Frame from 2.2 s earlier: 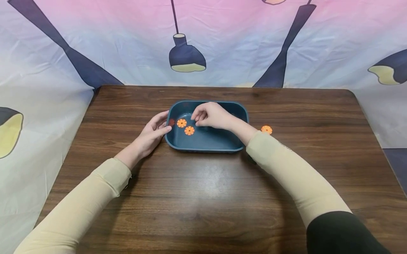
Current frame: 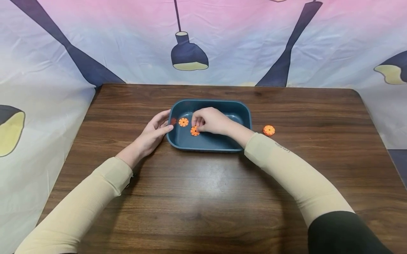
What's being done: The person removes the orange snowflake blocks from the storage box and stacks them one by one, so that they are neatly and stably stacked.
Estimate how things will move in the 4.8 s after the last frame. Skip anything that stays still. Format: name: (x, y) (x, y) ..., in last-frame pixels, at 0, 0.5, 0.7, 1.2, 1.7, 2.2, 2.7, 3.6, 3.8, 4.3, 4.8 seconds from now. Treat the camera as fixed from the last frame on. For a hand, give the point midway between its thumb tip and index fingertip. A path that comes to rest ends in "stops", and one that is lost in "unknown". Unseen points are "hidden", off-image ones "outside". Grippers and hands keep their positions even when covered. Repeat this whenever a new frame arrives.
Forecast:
orange snowflake block: (195, 131) (205, 127) (213, 123) (238, 115) (260, 117) (269, 124) (270, 128) stops
right hand: (190, 128) (200, 124) (208, 119) (235, 110) (256, 112) (265, 119) (266, 123) (266, 124) (266, 124) (265, 119) (251, 112)

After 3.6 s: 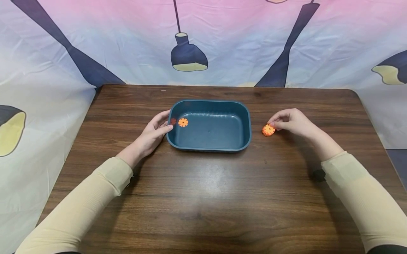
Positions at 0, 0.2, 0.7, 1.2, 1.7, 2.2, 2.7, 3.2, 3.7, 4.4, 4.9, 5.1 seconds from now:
right hand: (265, 124) (265, 124) (264, 119) (250, 113) (228, 111) (210, 112) (193, 114) (183, 118) (180, 121) (177, 124) (179, 126) (180, 127)

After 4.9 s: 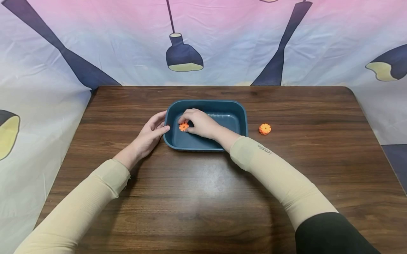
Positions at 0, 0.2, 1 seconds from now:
right hand: (176, 127) (177, 128) (184, 123)

